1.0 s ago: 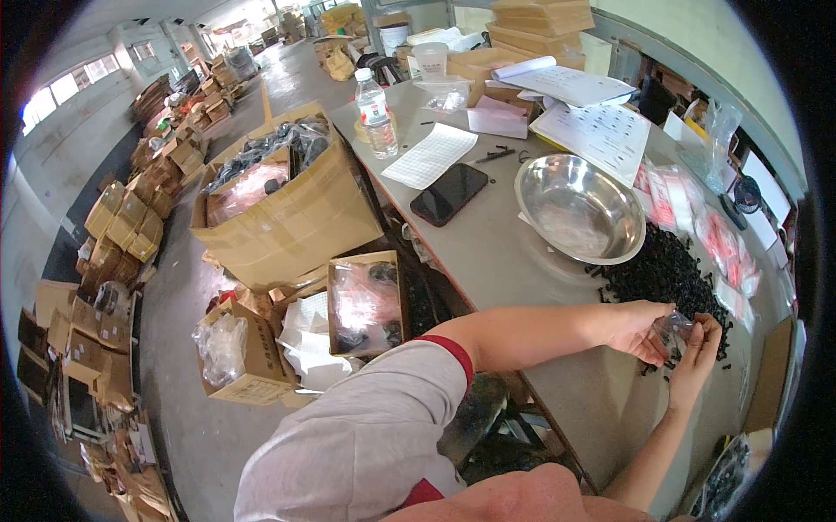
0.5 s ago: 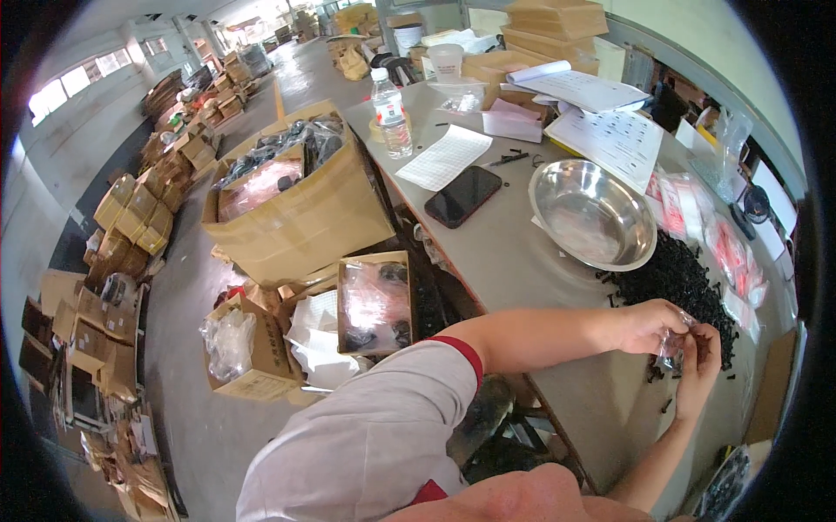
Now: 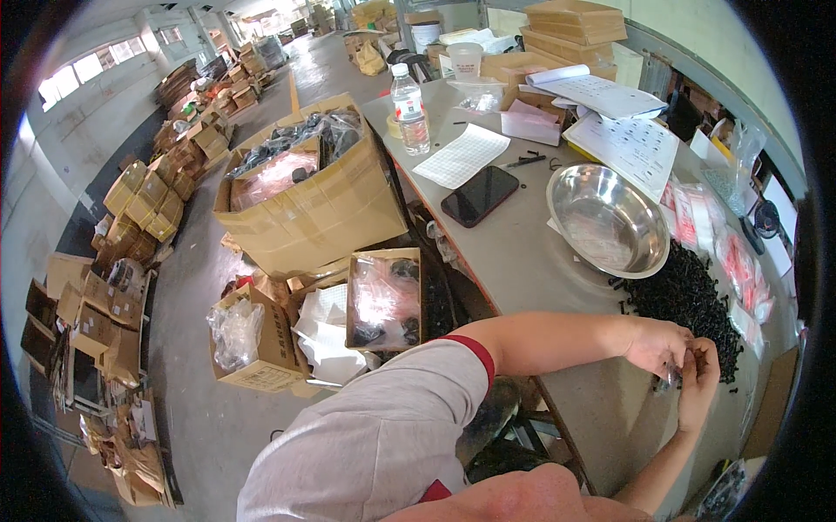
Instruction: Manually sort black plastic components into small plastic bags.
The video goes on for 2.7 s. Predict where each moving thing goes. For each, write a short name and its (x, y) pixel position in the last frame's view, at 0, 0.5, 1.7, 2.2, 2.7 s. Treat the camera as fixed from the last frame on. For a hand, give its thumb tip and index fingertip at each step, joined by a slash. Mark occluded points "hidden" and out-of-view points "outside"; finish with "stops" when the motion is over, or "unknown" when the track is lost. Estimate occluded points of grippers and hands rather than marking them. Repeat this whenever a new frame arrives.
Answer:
small clear plastic bag: (674, 368) (684, 361) (670, 343) (662, 363) (662, 359)
small bunch of black plastic pins: hidden hidden (664, 373) (672, 375) (658, 400)
left hand: (680, 364)/(693, 353) (676, 382)/(685, 360) (667, 358)/(672, 340) (658, 369)/(669, 360) (659, 367)/(668, 359)
right hand: (690, 351)/(689, 349) (685, 372)/(689, 365) (667, 384)/(673, 375) (670, 387)/(677, 380) (656, 409)/(659, 400)

